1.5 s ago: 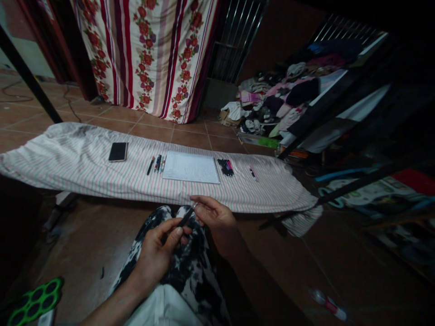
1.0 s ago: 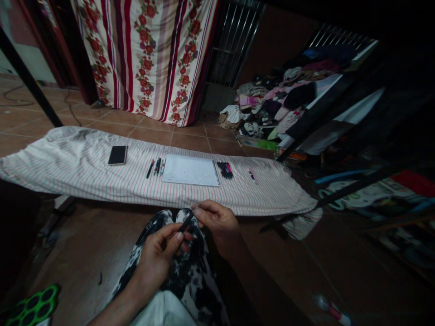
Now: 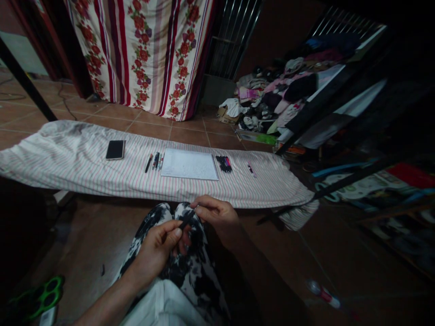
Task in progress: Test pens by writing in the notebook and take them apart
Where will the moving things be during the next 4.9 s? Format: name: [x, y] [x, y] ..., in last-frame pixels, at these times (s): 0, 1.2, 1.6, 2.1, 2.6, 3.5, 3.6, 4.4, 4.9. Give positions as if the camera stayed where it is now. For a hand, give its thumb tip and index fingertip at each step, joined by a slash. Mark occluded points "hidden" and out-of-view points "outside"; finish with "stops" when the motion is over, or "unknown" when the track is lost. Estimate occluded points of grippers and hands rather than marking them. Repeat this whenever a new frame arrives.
black pen: [186, 220] [189, 218] [192, 217] [197, 214] [199, 217] [197, 216] [196, 216] [181, 211] [184, 211]
left hand: [188, 226]/[190, 239] [189, 226]/[191, 230] [194, 227]/[197, 220] [179, 232]/[186, 221] [189, 244]/[191, 225] [185, 244]/[187, 226] [185, 245]/[186, 226] [173, 233]/[175, 221] [176, 236]/[179, 222]
right hand: [195, 208]/[192, 207] [197, 205]/[192, 206] [199, 204]/[195, 200] [215, 192]/[215, 190] [214, 192]/[214, 189] [214, 189]/[220, 185] [213, 189]/[221, 184] [193, 195]/[190, 187] [193, 198]/[187, 187]

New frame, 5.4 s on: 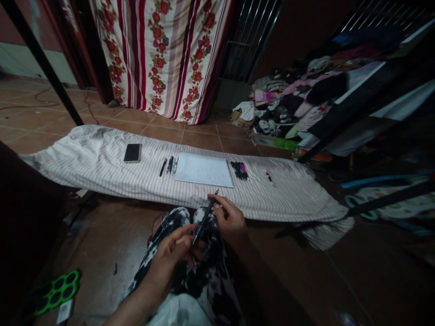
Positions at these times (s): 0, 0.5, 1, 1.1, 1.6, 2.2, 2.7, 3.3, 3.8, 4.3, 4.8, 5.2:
black pen: [205, 220] [204, 217] [208, 221] [208, 222] [209, 222] [211, 199] [210, 170] [212, 156] [207, 159] [203, 166] [197, 161] [196, 165]
left hand: [192, 236]/[198, 227] [200, 238]/[200, 234] [204, 242]/[201, 238] [205, 243]/[202, 240] [205, 244]/[206, 245] [209, 212]/[207, 226] [210, 175]/[209, 177] [203, 168]/[205, 169] [200, 190]/[203, 184] [190, 194]/[192, 183] [187, 182]/[188, 178] [187, 184]/[188, 181]
right hand: [216, 205]/[207, 195] [217, 201]/[214, 193] [218, 198]/[213, 198] [218, 199]/[214, 199] [219, 198]/[216, 200] [216, 197]/[211, 185] [213, 168]/[208, 162] [205, 154]/[204, 152] [195, 159]/[194, 162] [190, 168]/[191, 170] [185, 164]/[186, 165] [184, 168]/[184, 169]

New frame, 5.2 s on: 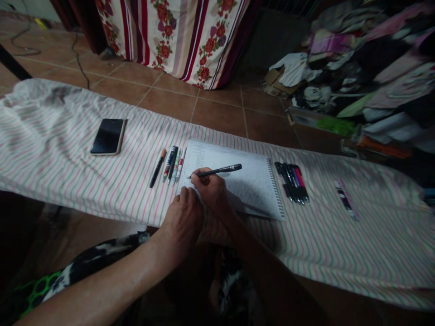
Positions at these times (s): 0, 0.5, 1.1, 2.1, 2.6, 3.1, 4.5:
black pen: [215, 171] [213, 173] [216, 170] [229, 165] [224, 187] [239, 189] [271, 184]
left hand: [195, 212]/[199, 201] [194, 211]/[198, 199] [194, 211]/[196, 202] [199, 203]/[199, 204] [226, 186]/[226, 202] [250, 207]/[240, 217] [238, 184]/[233, 182]
right hand: [193, 175]/[193, 176] [193, 176]/[191, 176] [195, 175]/[194, 177] [206, 167]/[205, 169] [221, 173]/[215, 168] [239, 175]/[234, 160] [248, 180]/[248, 182]

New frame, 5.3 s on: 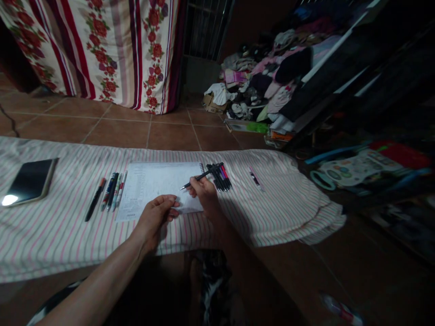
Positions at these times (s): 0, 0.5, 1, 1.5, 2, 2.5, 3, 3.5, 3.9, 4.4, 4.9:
black pen: [201, 177] [235, 170] [241, 173] [238, 174] [232, 175] [229, 177] stops
left hand: [175, 199]/[175, 199] [180, 205]/[182, 202] [181, 207]/[183, 203] [183, 206]/[184, 203] [183, 206]/[184, 204] [182, 206]/[184, 203] [177, 204]/[179, 202] [153, 198]/[155, 196] [122, 201]/[127, 198] [101, 202]/[107, 201] [105, 201]/[107, 201]
right hand: [190, 177]/[191, 181] [226, 176]/[229, 176] [236, 182]/[237, 180] [235, 182]/[239, 178] [236, 182]/[236, 178] [234, 183]/[233, 179] [232, 178]/[232, 175] [180, 178]/[179, 174] [153, 194]/[151, 195] [148, 196]/[148, 199] [148, 195]/[147, 198]

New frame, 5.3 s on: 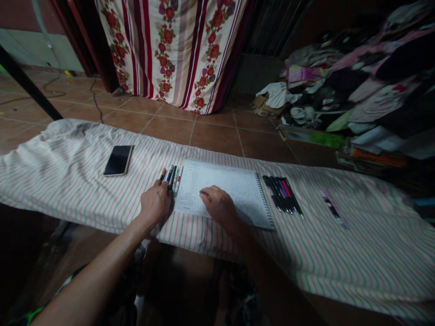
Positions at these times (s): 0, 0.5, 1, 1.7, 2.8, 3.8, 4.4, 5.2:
white and red patterned pen: [178, 181] [178, 181] [178, 181] [177, 179] [201, 175] [209, 182] [213, 185] [217, 185]
left hand: [169, 190]/[167, 189] [175, 189]/[174, 188] [174, 187]/[174, 187] [177, 182]/[176, 184] [216, 183]/[210, 182] [222, 185]/[222, 182] [229, 184]/[227, 187] [232, 186]/[231, 187]
right hand: [203, 195]/[201, 196] [204, 195]/[201, 196] [206, 194]/[204, 195] [208, 193]/[206, 194] [222, 188]/[221, 185] [234, 183]/[230, 183] [237, 185]/[235, 183] [240, 186]/[238, 183]

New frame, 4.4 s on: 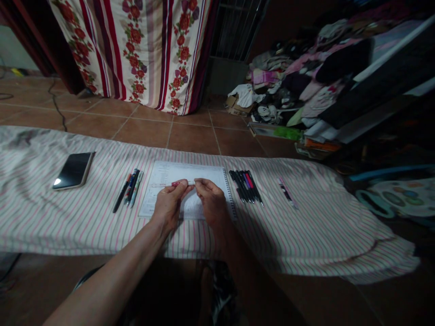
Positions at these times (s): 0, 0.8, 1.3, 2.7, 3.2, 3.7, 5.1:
left hand: [189, 183]/[187, 185] [193, 184]/[191, 185] [193, 184]/[190, 184] [187, 183]/[184, 185] [183, 183]/[180, 185] stops
right hand: [196, 183]/[196, 181] [199, 183]/[200, 181] [199, 182]/[199, 183] [196, 182]/[195, 182] [197, 182]/[197, 178] [197, 182]/[198, 178] [209, 183]/[206, 180]

